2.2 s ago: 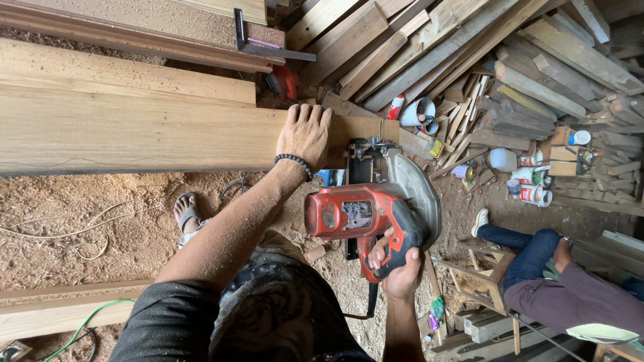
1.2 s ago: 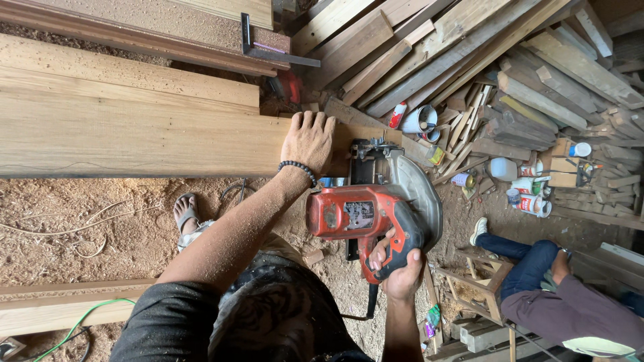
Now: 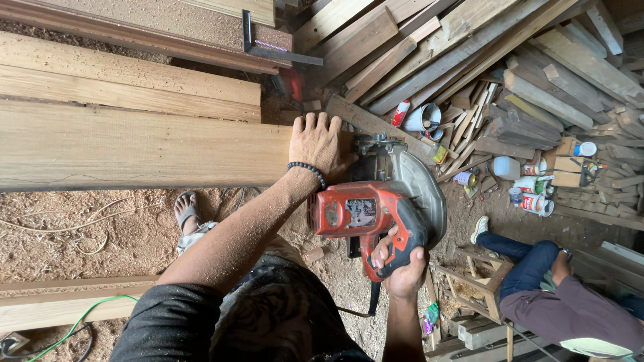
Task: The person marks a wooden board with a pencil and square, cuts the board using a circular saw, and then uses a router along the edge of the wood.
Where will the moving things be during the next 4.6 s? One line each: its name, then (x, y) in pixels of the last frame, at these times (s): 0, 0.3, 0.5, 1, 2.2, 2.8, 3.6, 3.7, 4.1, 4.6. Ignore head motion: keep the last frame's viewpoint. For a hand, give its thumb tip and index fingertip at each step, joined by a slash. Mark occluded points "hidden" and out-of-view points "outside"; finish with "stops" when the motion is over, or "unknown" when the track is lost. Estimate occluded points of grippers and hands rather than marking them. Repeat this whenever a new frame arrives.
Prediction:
red circular saw: (379, 209) (380, 207) (380, 204) (380, 200) (380, 184) (381, 168) (398, 261) (392, 275) (389, 302) (377, 279)
long pale wooden board: (181, 150) (181, 150) (181, 150) (180, 152) (179, 159) (181, 158) (185, 161) (187, 150) (272, 156) (115, 99)
left hand: (355, 162)/(335, 136) (356, 160)/(336, 134) (356, 158)/(337, 133) (358, 153)/(340, 130) (360, 137)/(341, 130) (349, 123)/(335, 126) (380, 152)/(364, 146) (378, 155)/(366, 147) (389, 158)/(395, 156) (337, 274)/(337, 270)
right hand: (421, 257)/(391, 241) (421, 253)/(391, 239) (421, 251)/(391, 236) (421, 246)/(391, 232) (424, 229)/(393, 217) (437, 203)/(385, 205) (419, 305)/(406, 295) (407, 318)/(407, 299) (402, 334)/(390, 331) (357, 271)/(353, 274)

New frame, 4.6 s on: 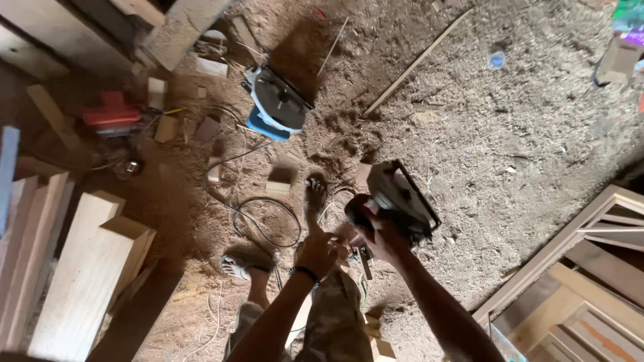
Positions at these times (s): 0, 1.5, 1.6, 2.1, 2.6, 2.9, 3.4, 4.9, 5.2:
red circular saw: (396, 201) (337, 140) stops
red trim router with edge guide: hidden (390, 256) (386, 256) (405, 257) outside outside outside outside outside
long pale wooden board: (89, 292) (89, 292) (89, 292) (89, 292) (89, 292) (89, 292) (89, 292) outside outside
left hand: (340, 256)/(341, 242) (364, 266)/(364, 246) (366, 267)/(363, 243) (376, 255)/(371, 236) (441, 337)/(467, 306) outside outside outside outside
right hand: (353, 236)/(362, 227) (368, 260)/(371, 263) (366, 259)/(365, 261) (384, 266)/(383, 264) (476, 337)/(463, 333) outside outside outside outside

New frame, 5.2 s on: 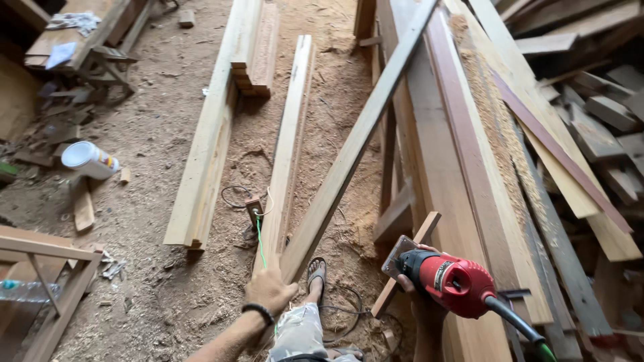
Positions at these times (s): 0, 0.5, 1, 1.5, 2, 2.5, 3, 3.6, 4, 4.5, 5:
red trim router with edge guide: (445, 279) (380, 159) (402, 93) (453, 52) (460, 42) (450, 82) (405, 77) (356, 100) (368, 92) (377, 93) (407, 117)
long pale wooden board: (347, 156) (331, 103) (331, 77) (399, 50) (438, 39) (456, 83) (443, 110) (452, 120) (455, 95) (443, 92) (381, 279)
left hand: (293, 285)/(280, 265) (284, 169)/(275, 145) (321, 93)/(326, 64) (386, 69)/(399, 42) (404, 69)/(431, 55) (408, 74)/(426, 77) (402, 71)/(420, 83) (420, 81)/(441, 99) (409, 97)/(441, 111) (400, 77)/(428, 89) (440, 78)/(450, 87)
right hand: (401, 279)/(435, 257) (350, 173)/(374, 152) (371, 107)/(395, 89) (421, 58)/(442, 49) (439, 38)/(464, 37) (437, 70)/(462, 81) (413, 70)/(424, 83) (374, 93)/(367, 106) (383, 85)/(377, 94) (391, 81)/(387, 98) (399, 135)/(396, 162)

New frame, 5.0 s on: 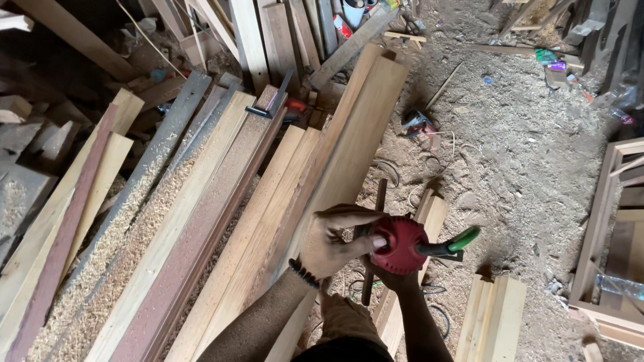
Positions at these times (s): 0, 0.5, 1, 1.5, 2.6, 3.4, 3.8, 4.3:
red trim router with edge guide: (394, 244) (413, 169) (418, 67) (411, 114) (419, 94) (425, 66) (428, 56) (431, 45)
long pale wooden board: (332, 196) (332, 196) (342, 150) (350, 161) (355, 155) (360, 148) (361, 144) (363, 142)
left hand: (386, 247)/(384, 223) (398, 133)/(392, 128) (355, 147)/(331, 132) (350, 136)/(339, 134) (354, 121)/(345, 120) (371, 104)/(358, 84) stops
right hand: (368, 253)/(382, 224) (387, 179)/(399, 159) (387, 89)/(406, 70) (382, 134)/(407, 113) (382, 113)/(417, 96) (390, 84)/(419, 66) (394, 76)/(422, 58) (397, 65)/(427, 46)

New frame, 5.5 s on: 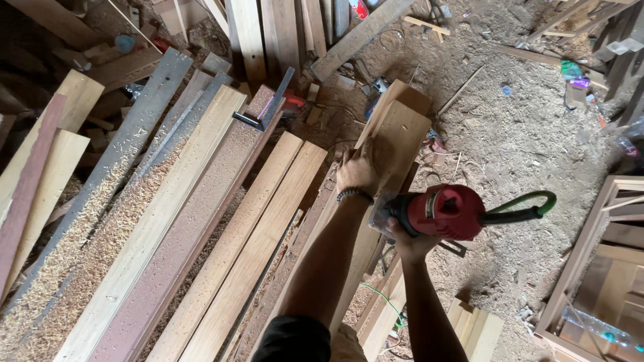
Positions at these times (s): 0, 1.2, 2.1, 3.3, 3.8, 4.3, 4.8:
red trim router with edge guide: (437, 212) (491, 101) (426, 229) (395, 272) (416, 230) (441, 188) (404, 266)
long pale wooden board: (362, 226) (379, 207) (342, 266) (335, 282) (338, 277) (343, 268) (335, 282)
left hand: (373, 167)/(369, 143) (374, 168)/(370, 142) (340, 247)/(327, 224) (329, 248)/(324, 234) (330, 256)/(326, 241) (328, 253)/(323, 240) (333, 252)/(327, 241)
right hand: (387, 218)/(439, 205) (449, 118)/(491, 105) (380, 240)/(422, 226) (356, 287)/(400, 273) (372, 244)/(407, 233) (390, 195)/(431, 186) (358, 278)/(397, 262)

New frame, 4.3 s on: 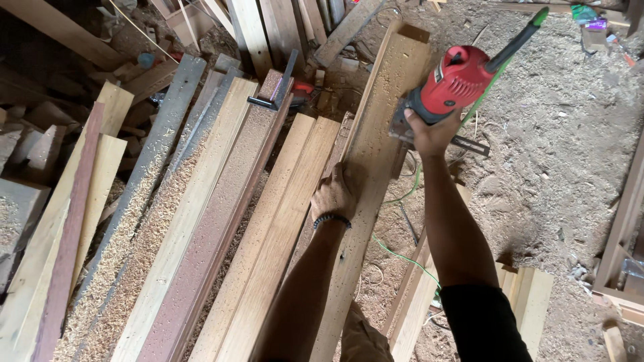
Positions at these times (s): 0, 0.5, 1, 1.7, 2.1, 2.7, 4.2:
red trim router with edge guide: (447, 88) (424, 176) (398, 243) (411, 167) (420, 132) (449, 58) (403, 228)
long pale wooden board: (365, 196) (360, 209) (359, 215) (352, 214) (360, 196) (371, 160) (347, 250)
left hand: (349, 181)/(343, 174) (353, 178)/(347, 174) (351, 175)/(345, 173) (353, 172)/(341, 159) (362, 156)/(346, 135) (369, 146)/(355, 119) (329, 251)/(321, 242)
right hand: (399, 109)/(436, 89) (381, 198)/(416, 176) (358, 257)/(387, 239) (378, 188)/(415, 167) (385, 155)/(416, 138) (407, 85)/(445, 67) (366, 249)/(396, 230)

